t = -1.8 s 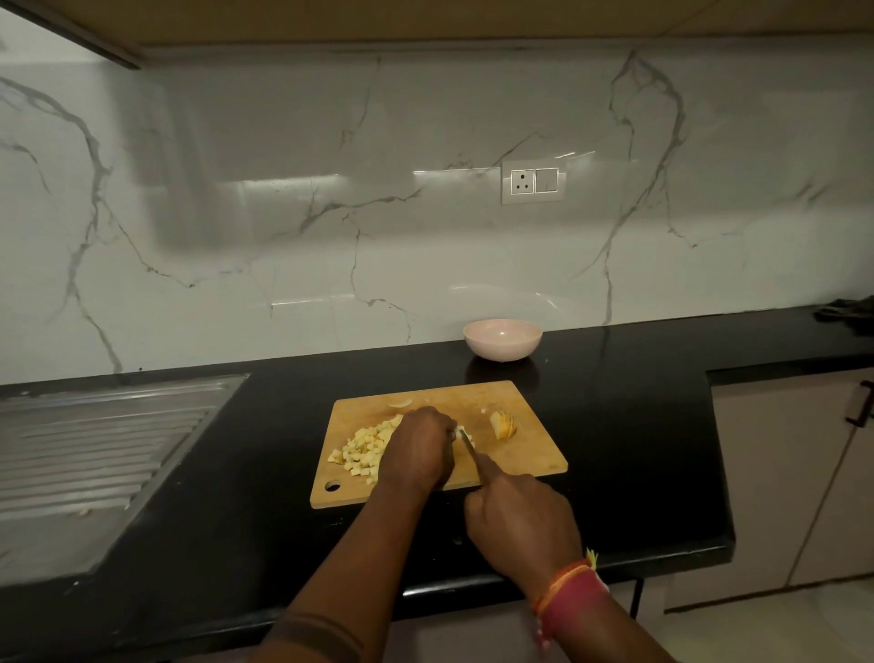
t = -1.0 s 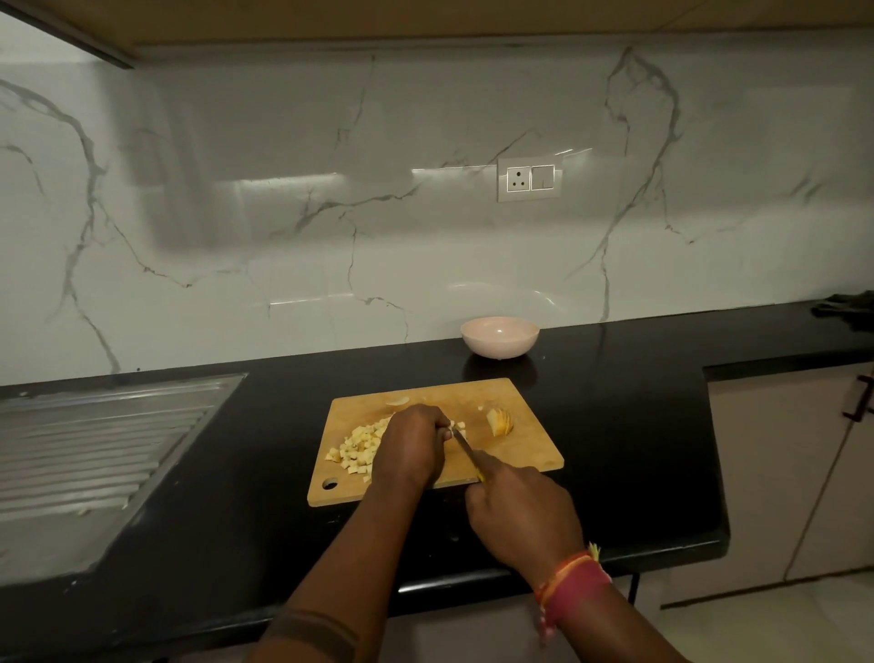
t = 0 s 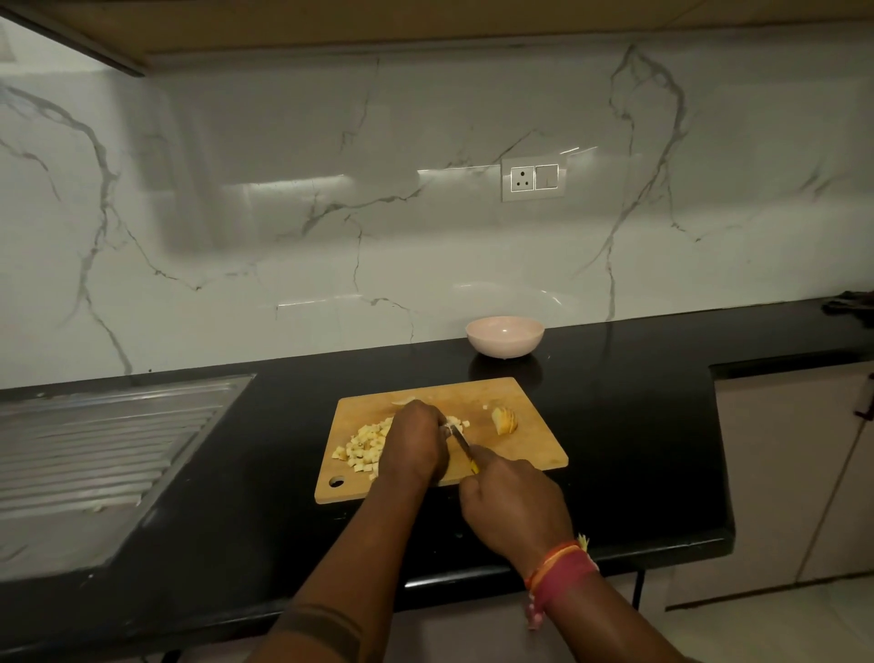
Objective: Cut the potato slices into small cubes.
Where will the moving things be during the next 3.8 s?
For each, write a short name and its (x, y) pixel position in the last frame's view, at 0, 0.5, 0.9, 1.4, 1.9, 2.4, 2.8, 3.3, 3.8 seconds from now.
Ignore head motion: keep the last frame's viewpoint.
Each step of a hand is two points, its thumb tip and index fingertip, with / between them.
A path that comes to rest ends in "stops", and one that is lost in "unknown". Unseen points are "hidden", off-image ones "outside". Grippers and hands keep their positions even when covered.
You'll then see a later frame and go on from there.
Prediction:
yellow-handled knife: (467, 450) (447, 441) (465, 445) (449, 440) (448, 440) (453, 436) (458, 420) (522, 416) (517, 421)
left hand: (445, 425)/(446, 427) (433, 430)/(439, 438) (437, 431)/(435, 423) (429, 435)/(430, 429) (429, 432)/(430, 428) (408, 411)/(424, 389) (416, 393)/(430, 383) (509, 423)/(503, 400) (501, 418)/(493, 396)
right hand: (471, 468)/(464, 428) (448, 452)/(444, 434) (468, 463)/(464, 420) (452, 455)/(444, 416) (451, 465)/(440, 441) (446, 458)/(452, 431) (457, 436)/(458, 401) (523, 428)/(517, 401) (519, 434)/(514, 404)

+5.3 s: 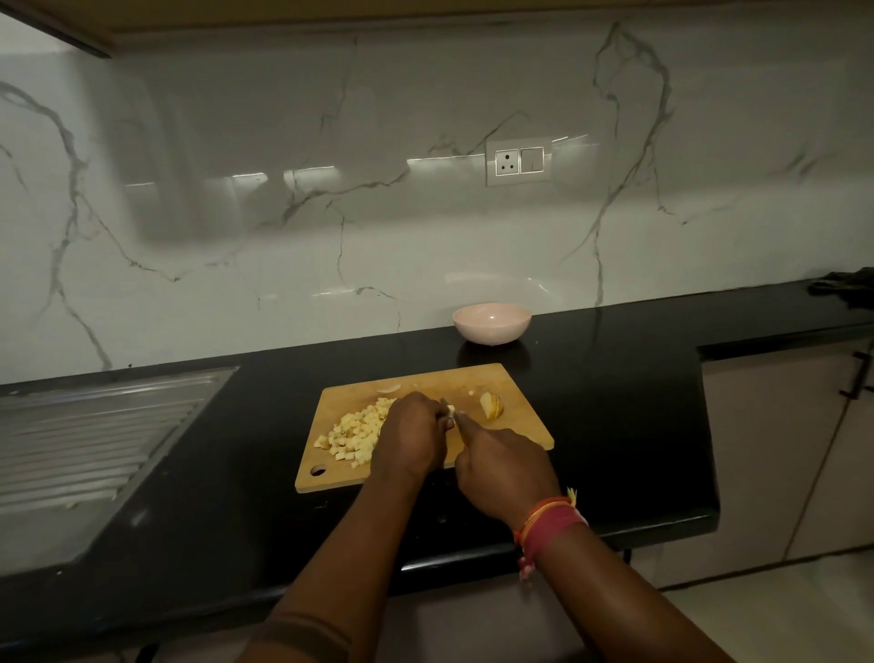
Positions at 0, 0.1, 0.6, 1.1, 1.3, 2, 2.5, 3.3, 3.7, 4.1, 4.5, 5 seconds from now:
yellow-handled knife: (459, 422) (454, 423) (469, 438) (464, 416) (464, 424) (449, 423) (476, 438) (485, 430) (479, 428) (464, 437) (481, 426) (477, 427)
left hand: (447, 416)/(449, 427) (445, 414)/(449, 426) (447, 413)/(447, 417) (440, 414)/(442, 416) (438, 419)/(451, 412) (437, 418)/(441, 415) (429, 417)/(436, 405) (425, 431)/(437, 396) (430, 423)/(439, 407) (440, 420)/(429, 412) (437, 415)/(437, 403) (443, 416)/(450, 405)
right hand: (464, 444)/(457, 399) (456, 443)/(452, 401) (479, 461)/(465, 411) (466, 436)/(458, 385) (465, 444)/(462, 395) (452, 443)/(444, 418) (480, 451)/(470, 415) (485, 441)/(481, 405) (479, 446)/(475, 393) (469, 459)/(462, 408) (481, 440)/(476, 390) (475, 449)/(474, 401)

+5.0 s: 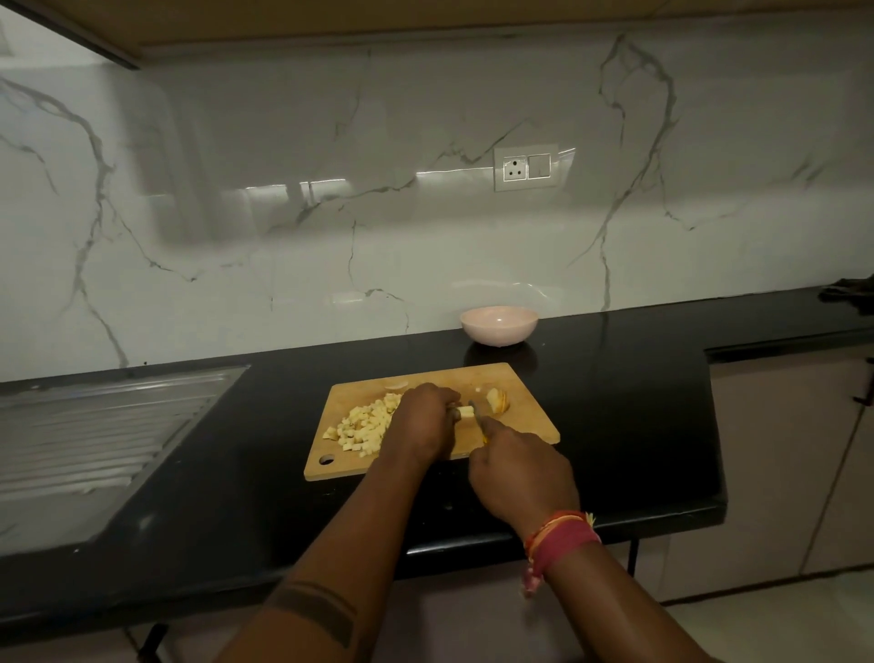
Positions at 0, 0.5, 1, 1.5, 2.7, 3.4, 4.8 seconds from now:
yellow-handled knife: (483, 418) (475, 419) (478, 430) (462, 418) (470, 435) (451, 430) (508, 396)
left hand: (450, 411)/(457, 401) (452, 417)/(461, 407) (451, 411)/(457, 404) (443, 415)/(455, 402) (444, 415)/(447, 409) (439, 410)/(440, 410) (475, 391)/(479, 380)
right hand: (481, 440)/(480, 393) (480, 439)/(477, 392) (483, 453)/(479, 426) (464, 438)/(459, 406) (473, 451)/(465, 429) (454, 437)/(448, 413) (506, 400)/(508, 375)

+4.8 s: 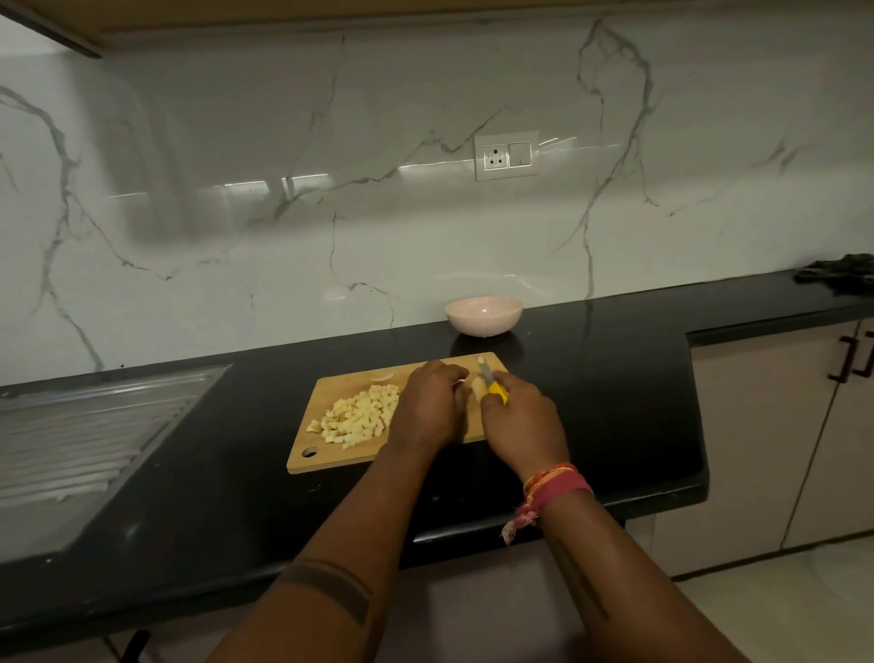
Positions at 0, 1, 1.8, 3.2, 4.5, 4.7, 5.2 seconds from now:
yellow-handled knife: (493, 384) (489, 387) (455, 404) (454, 408) (467, 410) (469, 405) (459, 403)
small stack of potato slices: (474, 385) (463, 382) (448, 394) (446, 400) stops
left hand: (460, 381)/(464, 370) (467, 387)/(464, 374) (448, 396)/(450, 393) (442, 400)/(440, 380) (437, 407)/(451, 379) (440, 403)/(442, 402) (448, 402)/(447, 389)
right hand: (491, 389)/(492, 364) (487, 393)/(488, 368) (457, 418)/(452, 389) (457, 423)/(449, 398) (469, 426)/(466, 384) (472, 425)/(467, 381) (463, 417)/(461, 383)

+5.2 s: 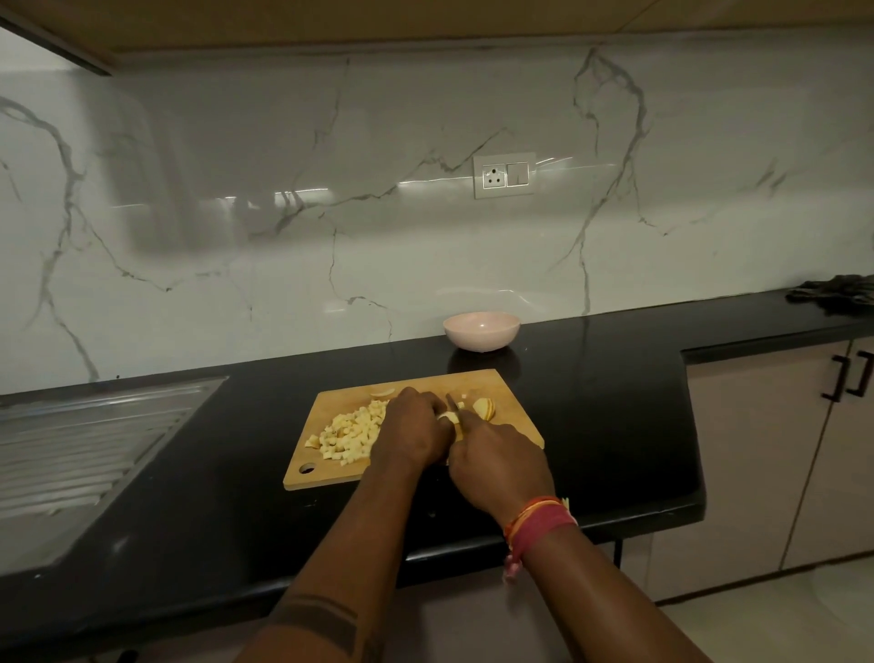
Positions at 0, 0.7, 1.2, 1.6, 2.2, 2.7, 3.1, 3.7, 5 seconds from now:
yellow-handled knife: (456, 418) (463, 427) (461, 435) (444, 420) (451, 428) (458, 437) (437, 425) (466, 415) (495, 401)
left hand: (445, 417)/(444, 404) (441, 414)/(444, 407) (440, 417)/(444, 416) (437, 419)/(441, 412) (429, 417)/(434, 406) (437, 413)/(434, 409) (429, 417)/(430, 414) (423, 395)/(422, 386) (480, 409)/(480, 389)
right hand: (460, 432)/(458, 398) (461, 451)/(461, 401) (463, 459)/(456, 428) (445, 437)/(438, 409) (454, 439)/(448, 407) (463, 446)/(453, 415) (440, 435)/(434, 414) (453, 439)/(463, 405) (495, 404)/(498, 381)

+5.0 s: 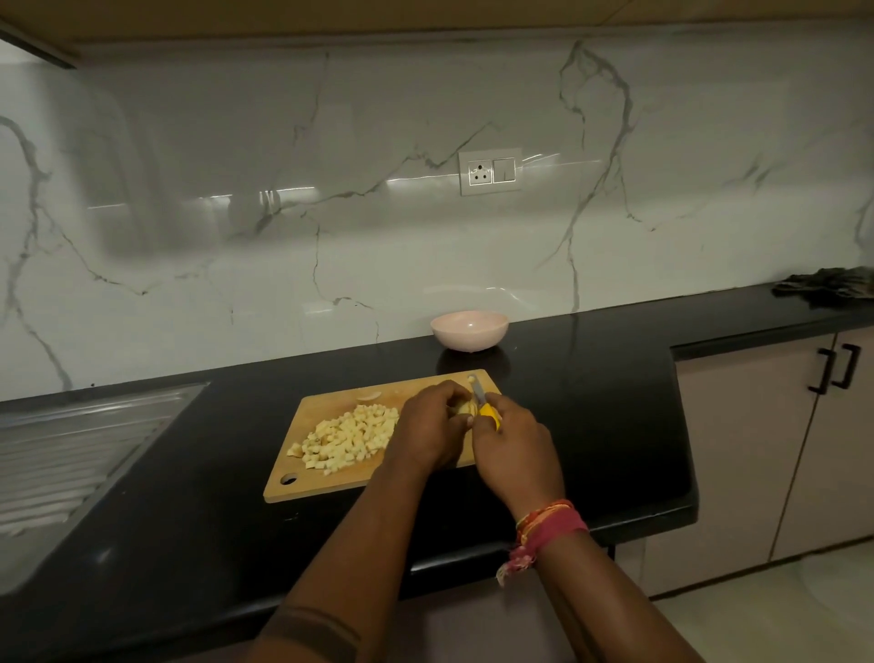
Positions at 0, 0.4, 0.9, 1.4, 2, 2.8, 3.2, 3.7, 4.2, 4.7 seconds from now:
yellow-handled knife: (483, 405) (463, 416) (456, 425) (440, 423) (442, 437) (439, 440) (465, 431) (458, 430) (457, 428) (450, 434)
small stack of potato slices: (464, 407) (432, 419) stops
left hand: (468, 412)/(468, 392) (434, 414)/(438, 409) (425, 424)/(430, 410) (427, 420)/(433, 412) (430, 422)/(435, 423) (421, 421)/(426, 422) (440, 412)/(428, 393) (416, 434)/(432, 411) (419, 422)/(426, 407) (423, 420)/(419, 415)
right hand: (483, 408)/(486, 383) (462, 423)/(459, 394) (456, 431)/(455, 398) (443, 440)/(440, 397) (439, 460)/(437, 434) (441, 462)/(434, 441) (471, 444)/(457, 409) (461, 443)/(456, 401) (460, 446)/(452, 398) (454, 445)/(445, 400)

